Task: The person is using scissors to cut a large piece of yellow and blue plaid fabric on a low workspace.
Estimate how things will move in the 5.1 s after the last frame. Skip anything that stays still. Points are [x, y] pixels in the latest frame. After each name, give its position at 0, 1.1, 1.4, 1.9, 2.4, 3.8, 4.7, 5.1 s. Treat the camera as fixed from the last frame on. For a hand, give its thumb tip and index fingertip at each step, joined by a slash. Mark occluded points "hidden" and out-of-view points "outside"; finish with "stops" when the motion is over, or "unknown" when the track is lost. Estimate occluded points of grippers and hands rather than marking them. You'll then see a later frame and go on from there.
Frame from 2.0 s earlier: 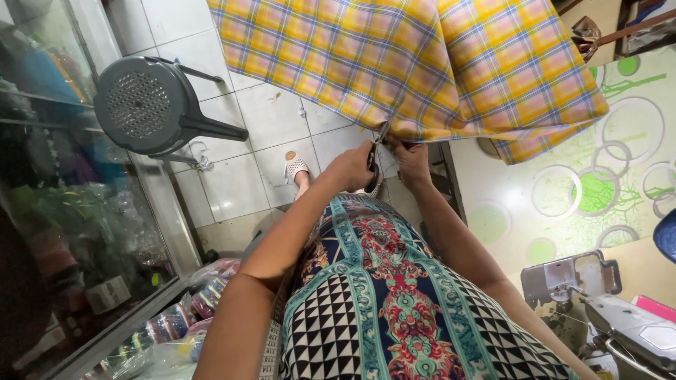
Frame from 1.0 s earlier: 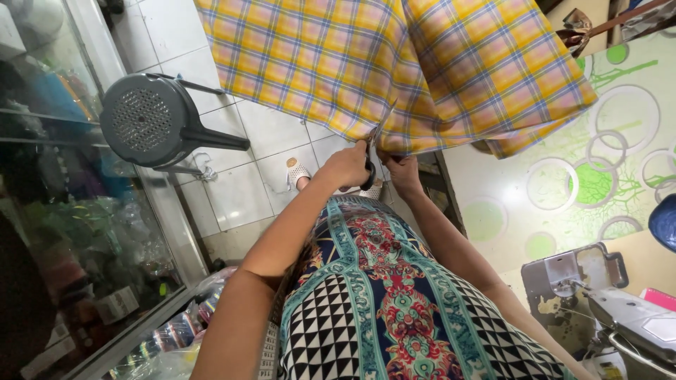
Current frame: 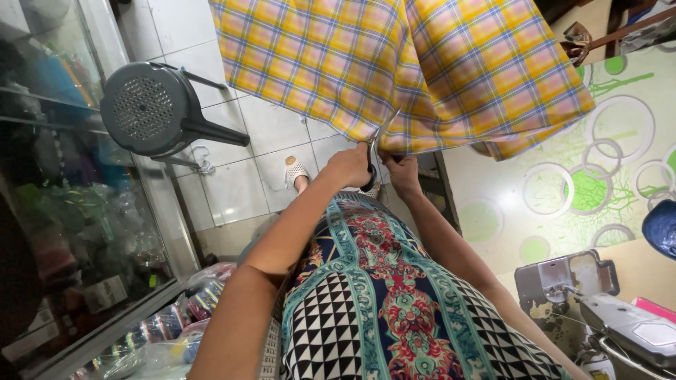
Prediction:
black-handled scissors: [373, 145] [369, 146] [291, 136] outside outside outside outside outside
yellow and blue plaid fabric: [399, 65] [397, 55] [378, 36] outside outside outside outside outside
left hand: [365, 175]/[363, 161] [362, 186]/[361, 165] [303, 165]/[294, 145] outside outside outside outside outside
right hand: [377, 149]/[379, 155] [382, 153]/[386, 155] [378, 175]/[372, 166] outside outside outside outside outside

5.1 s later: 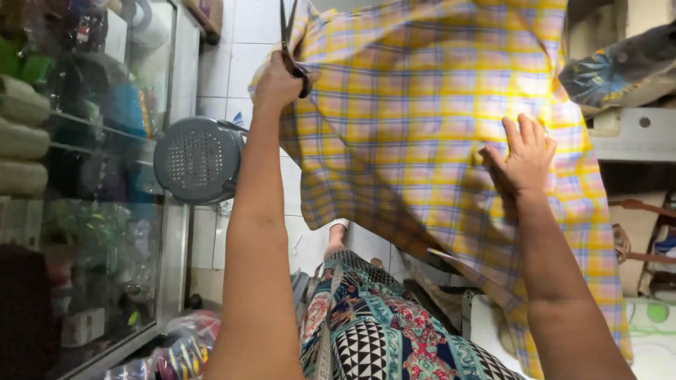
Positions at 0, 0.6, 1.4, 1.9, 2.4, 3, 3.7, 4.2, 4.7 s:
black-handled scissors: [287, 47] [331, 109] [374, 95] [379, 201] [405, 294] [359, 280] [318, 222] [334, 297] [331, 322]
yellow and blue plaid fabric: [438, 137] [444, 146] [455, 170] [455, 184] [461, 204] [455, 209] [453, 200] [449, 191] [458, 174]
left hand: [318, 75]/[286, 62] [358, 131]/[337, 105] [396, 118]/[370, 95] [406, 227]/[388, 202] [417, 325]/[415, 303] [373, 292]/[370, 269] [345, 234]/[325, 219] [357, 321]/[342, 298] [355, 342]/[338, 319]
right hand: [484, 148]/[504, 122] [503, 135]/[525, 113] [505, 194]/[524, 170] [447, 251]/[448, 231] [437, 277]/[438, 276] [443, 277]/[438, 268] [436, 270]/[443, 261] [425, 245]/[428, 251] [444, 235]/[444, 239]

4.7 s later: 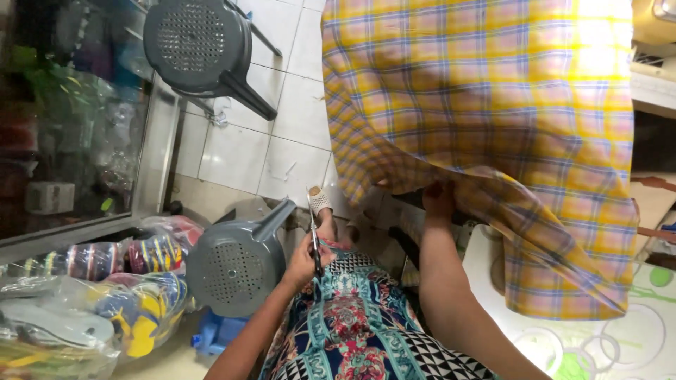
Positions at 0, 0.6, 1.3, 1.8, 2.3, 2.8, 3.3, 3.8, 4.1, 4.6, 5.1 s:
black-handled scissors: [314, 232] [317, 205] [312, 204] [349, 242] [400, 265] [403, 268] [401, 267] [396, 269] [397, 257] [399, 260] [399, 262]
yellow and blue plaid fabric: [481, 116] [484, 135] [488, 150] [487, 154] [482, 170] [478, 171] [477, 172] [472, 174] stops
left hand: [336, 256]/[322, 232] [333, 237]/[324, 212] [333, 233]/[321, 209] [373, 274]/[365, 246] [409, 305]/[409, 275] [409, 302]/[412, 277] [407, 309]/[409, 279] [403, 315]/[404, 289] [406, 299]/[406, 270] [405, 296]/[403, 273] [412, 298]/[404, 273]
right hand: [449, 177]/[448, 181] [468, 191]/[467, 184] [454, 198]/[450, 200] [452, 208]/[449, 211] [446, 203]/[441, 208] [440, 205]/[447, 205] [438, 209]/[424, 207] [438, 214]/[421, 213] [432, 218]/[418, 215] [431, 221]/[414, 218] [426, 222]/[414, 217]

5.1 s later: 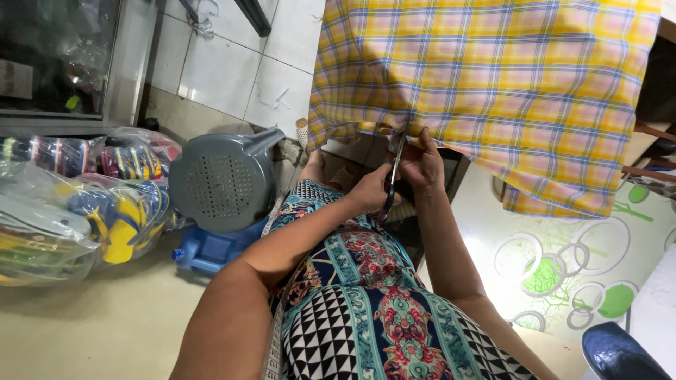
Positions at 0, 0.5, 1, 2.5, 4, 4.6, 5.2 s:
black-handled scissors: [395, 169] [398, 159] [403, 147] [408, 127] [424, 81] [425, 65] [431, 42]
yellow and blue plaid fabric: [477, 78] [478, 80] [479, 79] [475, 71] [487, 58] [490, 48] [488, 40]
left hand: [404, 202]/[398, 181] [411, 195]/[396, 176] [406, 180]/[400, 167] [420, 158]/[411, 148] [434, 115]/[427, 105] [429, 96]/[423, 88] [438, 80]/[435, 75]
right hand: [426, 129]/[414, 125] [427, 132]/[414, 127] [426, 132]/[415, 128] [420, 135]/[407, 131] stops

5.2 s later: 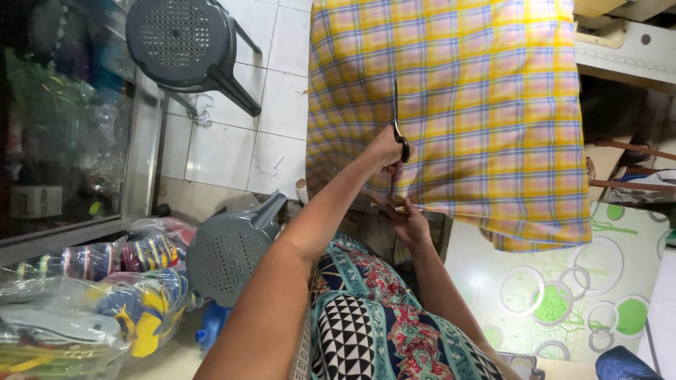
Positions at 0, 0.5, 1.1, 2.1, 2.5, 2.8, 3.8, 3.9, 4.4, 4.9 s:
black-handled scissors: [396, 126] [395, 110] [397, 99] [393, 79] [394, 69] [395, 63] [392, 39] [392, 40] [397, 40] [400, 40]
yellow and blue plaid fabric: [446, 108] [444, 101] [448, 102] [446, 89] [450, 85] [449, 84] [451, 74] [453, 80] stops
left hand: [409, 154]/[406, 149] [406, 136]/[402, 131] [417, 121]/[407, 120] [406, 101]/[397, 99] [406, 91]/[398, 90] [410, 87]/[400, 85] [406, 70]/[401, 65] [409, 66]/[404, 63] [414, 64]/[403, 62] [420, 64]/[407, 61]
right hand: [411, 195]/[397, 193] [410, 196]/[396, 196] [411, 199]/[397, 199] [413, 197]/[395, 202] [405, 198]/[401, 208] [394, 224]/[402, 204] [397, 203]/[398, 199] [412, 200]/[405, 206] stops

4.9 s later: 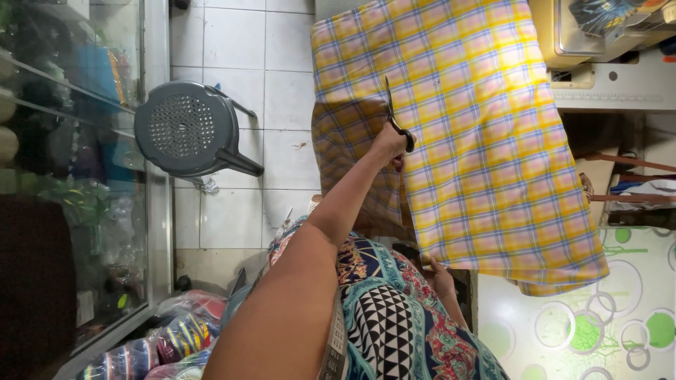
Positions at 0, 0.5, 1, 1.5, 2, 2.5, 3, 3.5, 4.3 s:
black-handled scissors: [392, 118] [391, 114] [387, 109] [384, 105] [383, 104] [385, 97] [384, 89] [382, 81] [379, 72]
left hand: [415, 139]/[401, 134] [414, 136]/[403, 131] [409, 134]/[404, 133] [408, 126]/[396, 123] [404, 127]/[398, 120] [402, 119]/[394, 105] [397, 114]/[387, 104] [400, 104]/[388, 96] [394, 96]/[389, 93]
right hand: [431, 254]/[422, 254] [434, 254]/[426, 255] [431, 257]/[424, 260] [434, 258]/[427, 260] [437, 260]/[429, 261] [439, 261]/[433, 260] [437, 260]/[435, 259] [439, 262]/[436, 262] [440, 265]/[441, 262]

